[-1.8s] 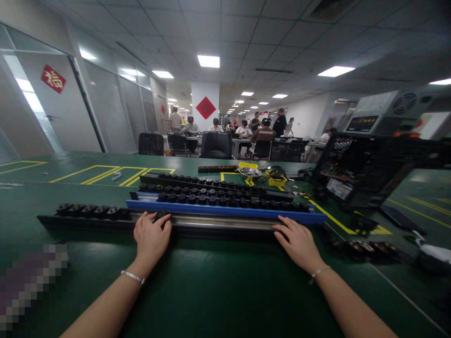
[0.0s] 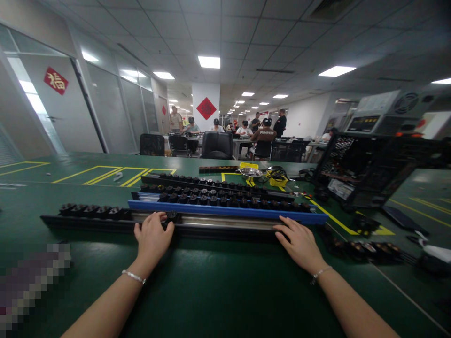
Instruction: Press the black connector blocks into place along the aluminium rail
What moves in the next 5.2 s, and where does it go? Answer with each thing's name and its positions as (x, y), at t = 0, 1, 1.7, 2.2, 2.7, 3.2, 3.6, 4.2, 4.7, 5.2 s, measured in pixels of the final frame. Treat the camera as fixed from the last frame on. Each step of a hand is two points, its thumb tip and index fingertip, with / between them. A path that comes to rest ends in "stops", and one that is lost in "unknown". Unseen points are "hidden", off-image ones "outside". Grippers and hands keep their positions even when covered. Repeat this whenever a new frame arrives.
black connector block: (172, 219) (182, 219) (184, 219) (184, 219) (185, 219) (185, 219) (187, 219) (189, 218) (193, 218) (195, 217)
left hand: (169, 222)/(166, 215) (173, 223)/(172, 216) (177, 227)/(177, 219) (176, 227)/(178, 221) (176, 227)/(178, 221) (177, 227)/(178, 221) (177, 229)/(180, 221) (176, 230)/(183, 219) (180, 232)/(187, 219) (181, 232)/(189, 219)

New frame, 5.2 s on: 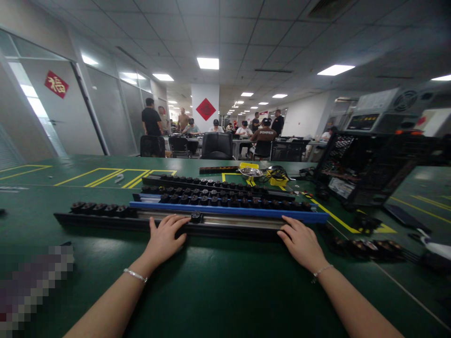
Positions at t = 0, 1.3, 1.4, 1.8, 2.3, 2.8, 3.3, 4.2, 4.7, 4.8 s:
black connector block: (197, 218) (202, 218) (203, 219) (202, 219) (208, 219) (213, 220) (223, 220) (230, 220) (234, 219) (237, 220)
left hand: (183, 233)/(190, 219) (191, 237)/(195, 220) (193, 233)/(196, 220) (199, 221)/(197, 222) (202, 225)/(202, 222) (206, 228)/(208, 222) (214, 234)/(218, 222) (217, 238)/(222, 222) stops
right hand: (279, 232)/(279, 232) (279, 232)/(279, 232) (279, 232)/(279, 232) (279, 231)/(279, 232) (278, 231)/(278, 231) (279, 231)/(277, 230) (276, 234)/(273, 225) (225, 220)/(229, 213) (232, 219)/(233, 213) (234, 220)/(235, 213)

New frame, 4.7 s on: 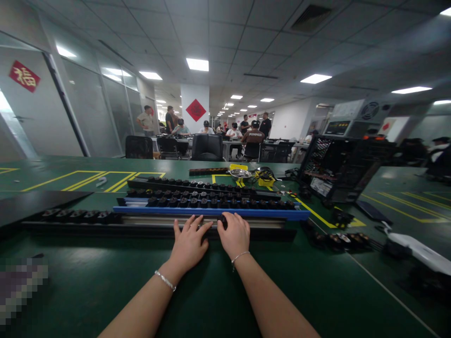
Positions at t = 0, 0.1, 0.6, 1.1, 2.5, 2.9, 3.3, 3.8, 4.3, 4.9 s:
black connector block: (223, 221) (226, 221) (235, 221) (240, 222) (254, 222) (259, 222) (259, 222) (264, 221) (269, 222) (273, 221)
right hand: (221, 221)/(223, 214) (223, 221)/(225, 214) (232, 221)/(233, 216) (235, 222)/(236, 215) (250, 222)/(250, 216) (254, 222)/(253, 216) (254, 222)/(254, 216) (260, 223)/(260, 216) (265, 223)/(264, 216) (269, 223)/(269, 217)

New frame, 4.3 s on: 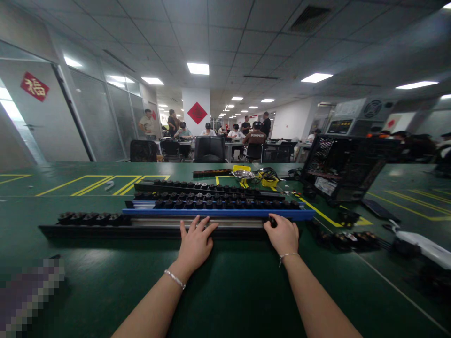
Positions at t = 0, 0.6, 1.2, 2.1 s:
black connector block: (273, 222) (278, 221) (290, 222) (304, 221)
right hand: (269, 223)/(269, 216) (274, 223)/(273, 216) (285, 222)/(286, 216) (300, 222)/(302, 216)

